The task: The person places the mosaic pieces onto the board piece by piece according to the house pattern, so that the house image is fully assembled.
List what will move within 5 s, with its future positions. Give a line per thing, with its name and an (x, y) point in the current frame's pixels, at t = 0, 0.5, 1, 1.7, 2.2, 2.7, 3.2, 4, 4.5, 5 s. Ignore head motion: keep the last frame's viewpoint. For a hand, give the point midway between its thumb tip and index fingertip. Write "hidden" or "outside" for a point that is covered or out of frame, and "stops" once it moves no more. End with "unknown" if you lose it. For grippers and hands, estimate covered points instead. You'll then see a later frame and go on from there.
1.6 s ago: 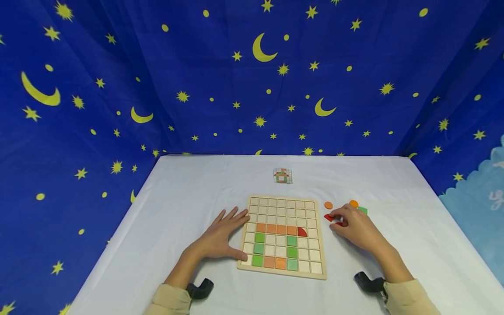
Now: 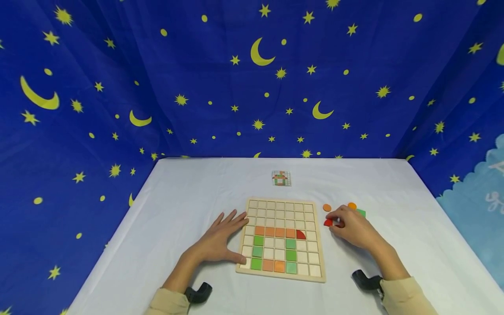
red quarter-circle tile: (328, 223) (326, 223) (313, 223) (296, 225) (290, 224) (281, 221) (276, 224) (264, 226) (258, 228) (253, 229)
right hand: (327, 223) (326, 224) (312, 224) (296, 226) (288, 225) (279, 223) (274, 224) (262, 226) (257, 229) (251, 229)

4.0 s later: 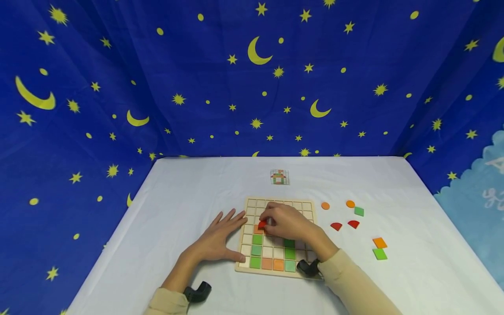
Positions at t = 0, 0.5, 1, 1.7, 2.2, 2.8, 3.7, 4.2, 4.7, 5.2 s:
red quarter-circle tile: (262, 225) (257, 227) (252, 228) stops
right hand: (261, 225) (255, 227) (250, 228) (246, 230) (246, 231) (247, 229) (277, 227) (300, 226) (325, 232) (347, 242)

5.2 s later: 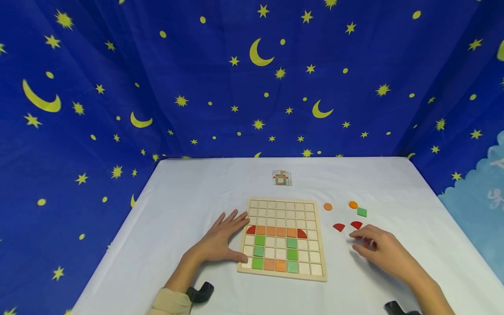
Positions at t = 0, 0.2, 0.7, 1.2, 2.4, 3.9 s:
lime green square tile: (383, 255) (383, 255) (383, 255) (384, 256) (354, 244) (312, 224)
right hand: (350, 243) (359, 246) (383, 256) (378, 258) (349, 245) (308, 224)

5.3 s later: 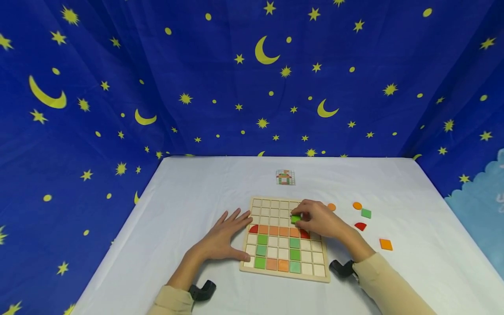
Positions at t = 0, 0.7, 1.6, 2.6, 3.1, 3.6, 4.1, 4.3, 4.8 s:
lime green square tile: (295, 219) (285, 219) stops
mint green square tile: (366, 214) (366, 214) (366, 214) hidden hidden (366, 212) (362, 214) (358, 214) (342, 215)
right hand: (291, 220) (281, 220) (281, 221) (323, 210) (350, 209) (361, 213) (358, 215) (354, 215) (337, 215)

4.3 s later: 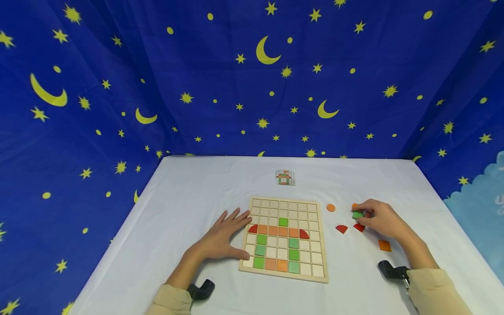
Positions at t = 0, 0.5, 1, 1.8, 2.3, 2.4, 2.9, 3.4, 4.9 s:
mint green square tile: (358, 215) (342, 215) (323, 214) (302, 214) (292, 215) (289, 216) (280, 218) (274, 221) (273, 221)
right hand: (353, 215) (337, 215) (318, 215) (297, 215) (287, 216) (285, 216) (275, 218) (269, 222) (285, 219)

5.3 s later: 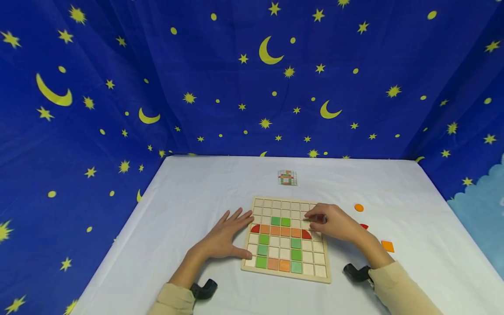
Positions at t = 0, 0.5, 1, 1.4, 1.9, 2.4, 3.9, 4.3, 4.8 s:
red quarter-circle tile: hidden hidden (344, 229) (342, 230) (333, 226) (318, 223) (281, 218) (273, 220) (266, 220)
right hand: (306, 222) (328, 226) (346, 230) (343, 231) (335, 226) (318, 223) (279, 219) (271, 220) (264, 221)

